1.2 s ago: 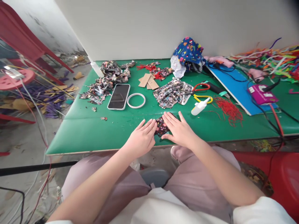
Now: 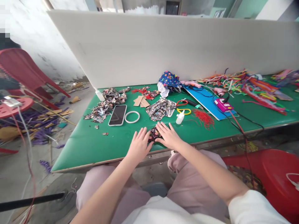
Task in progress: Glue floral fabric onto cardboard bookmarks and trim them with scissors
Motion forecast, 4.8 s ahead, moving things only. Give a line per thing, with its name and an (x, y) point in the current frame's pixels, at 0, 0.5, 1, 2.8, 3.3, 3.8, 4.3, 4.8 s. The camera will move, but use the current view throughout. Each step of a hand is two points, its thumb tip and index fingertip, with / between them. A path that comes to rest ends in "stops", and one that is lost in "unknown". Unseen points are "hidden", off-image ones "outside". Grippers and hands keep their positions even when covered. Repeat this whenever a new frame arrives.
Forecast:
floral fabric bookmark with red tassel: (154, 134) (152, 136) (150, 131) (148, 134) stops
left hand: (152, 142)/(150, 132) (144, 137)/(145, 139) (149, 136)/(144, 119) (151, 118)/(154, 122) (124, 121)/(122, 130) (116, 130)/(115, 141) (115, 134)/(116, 146) (119, 132)/(119, 144)
right hand: (155, 140)/(156, 125) (154, 142)/(152, 130) (154, 132)/(154, 131) (155, 112)/(160, 122) (152, 111)/(157, 121) (148, 111)/(152, 123) (136, 116)/(143, 125) (133, 124)/(143, 131)

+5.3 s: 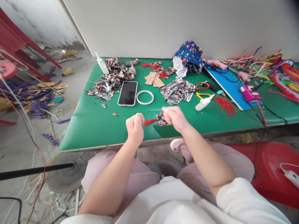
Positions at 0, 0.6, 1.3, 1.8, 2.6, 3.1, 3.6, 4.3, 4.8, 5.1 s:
left hand: (139, 114)/(139, 128) (145, 114)/(143, 128) (146, 114)/(144, 127) (148, 115)/(147, 127) (147, 115)/(145, 127) (147, 115)/(145, 127) (149, 115)/(146, 127) (154, 116)/(151, 128) (160, 117)/(159, 128) (173, 128)/(170, 116)
right hand: (160, 109)/(170, 118) (176, 103)/(185, 112) (169, 100)/(178, 106) (164, 95)/(171, 103) (152, 97)/(159, 106) (148, 113)/(158, 119) (162, 105)/(165, 118) (192, 91)/(186, 108) (186, 93)/(185, 109) (188, 99)/(183, 110)

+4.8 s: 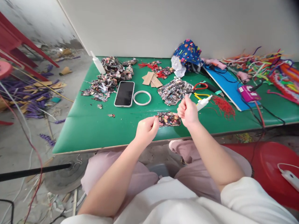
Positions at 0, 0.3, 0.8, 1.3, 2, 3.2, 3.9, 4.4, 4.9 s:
floral fabric bookmark with red tassel: (168, 119) (168, 119) (168, 119) (168, 119) (168, 119) (166, 119) (167, 119) (173, 115) (175, 94)
left hand: (157, 119)/(156, 129) (171, 130)/(168, 116) (171, 135)/(163, 117) (169, 138)/(161, 119) (178, 142)/(170, 119) (153, 120)/(152, 121) (158, 117)/(155, 119) (163, 110)/(160, 105) (181, 93)/(174, 98)
right hand: (183, 94)/(182, 109) (186, 100)/(181, 111) (167, 132)/(169, 115) (169, 134)/(171, 116) (168, 135)/(171, 116) (182, 121)/(176, 122) (175, 124)/(174, 117) (179, 118)/(180, 120) (192, 86)/(194, 57)

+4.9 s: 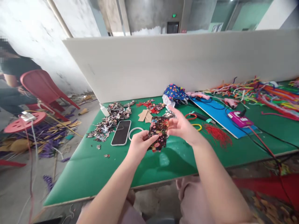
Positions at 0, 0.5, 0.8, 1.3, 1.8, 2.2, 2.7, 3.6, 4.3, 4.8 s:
floral fabric bookmark with red tassel: (158, 133) (166, 138) (169, 144) (150, 133) (148, 132) (150, 133) (150, 133) (143, 130) (114, 126) (151, 152)
small white glue bottle: (192, 134) (192, 134) (192, 134) (190, 135) (188, 129) (181, 125) (182, 126) (181, 125) (146, 118) (146, 120)
left hand: (160, 133)/(158, 136) (169, 139)/(167, 139) (170, 139)/(171, 143) (151, 128)/(152, 130) (149, 128)/(149, 129) (150, 130)/(151, 131) (151, 129)/(152, 130) (142, 126)/(141, 127) (116, 124)/(118, 126) (149, 143)/(148, 141)
right hand: (165, 130)/(167, 105) (166, 125)/(172, 106) (165, 126)/(167, 109) (189, 133)/(197, 112) (186, 133)/(186, 117) (178, 128)/(183, 111) (226, 113)/(205, 102) (181, 126)/(181, 123) (143, 125)/(148, 117) (180, 113)/(153, 110)

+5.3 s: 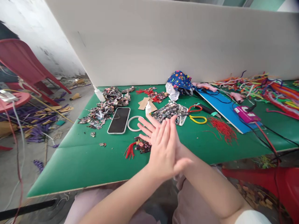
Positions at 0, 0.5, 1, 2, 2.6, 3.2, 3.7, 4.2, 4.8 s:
left hand: (195, 164)/(176, 126) (178, 140)/(164, 111) (175, 138)/(165, 116) (172, 137)/(174, 136) (169, 136)/(172, 138) (168, 136)/(171, 138) (168, 136)/(170, 138) (167, 135)/(170, 136) (167, 135)/(170, 139)
right hand: (173, 116)/(144, 113) (170, 116)/(147, 113) (174, 115)/(144, 118) (178, 109)/(177, 96) (175, 108)/(169, 100) (172, 111)/(174, 97) (172, 108)/(168, 101) stops

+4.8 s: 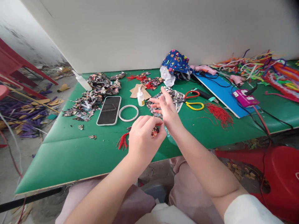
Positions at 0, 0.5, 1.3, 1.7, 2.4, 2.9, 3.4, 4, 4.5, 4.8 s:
left hand: (160, 124)/(162, 127) (162, 125)/(164, 128) (160, 123)/(161, 127) (162, 124)/(163, 127) (159, 124)/(161, 127) (160, 124)/(161, 127) (179, 133)/(166, 136) (167, 128)/(166, 137) (156, 123)/(150, 126) (123, 114)/(124, 116)
right hand: (163, 95)/(162, 85) (165, 92)/(162, 87) (160, 95)/(157, 91) (160, 94)/(159, 90) (160, 95)/(159, 91) (162, 93)/(159, 90) (169, 93)/(144, 91) (166, 92)/(143, 90) (176, 90)/(144, 93) (184, 87)/(153, 96)

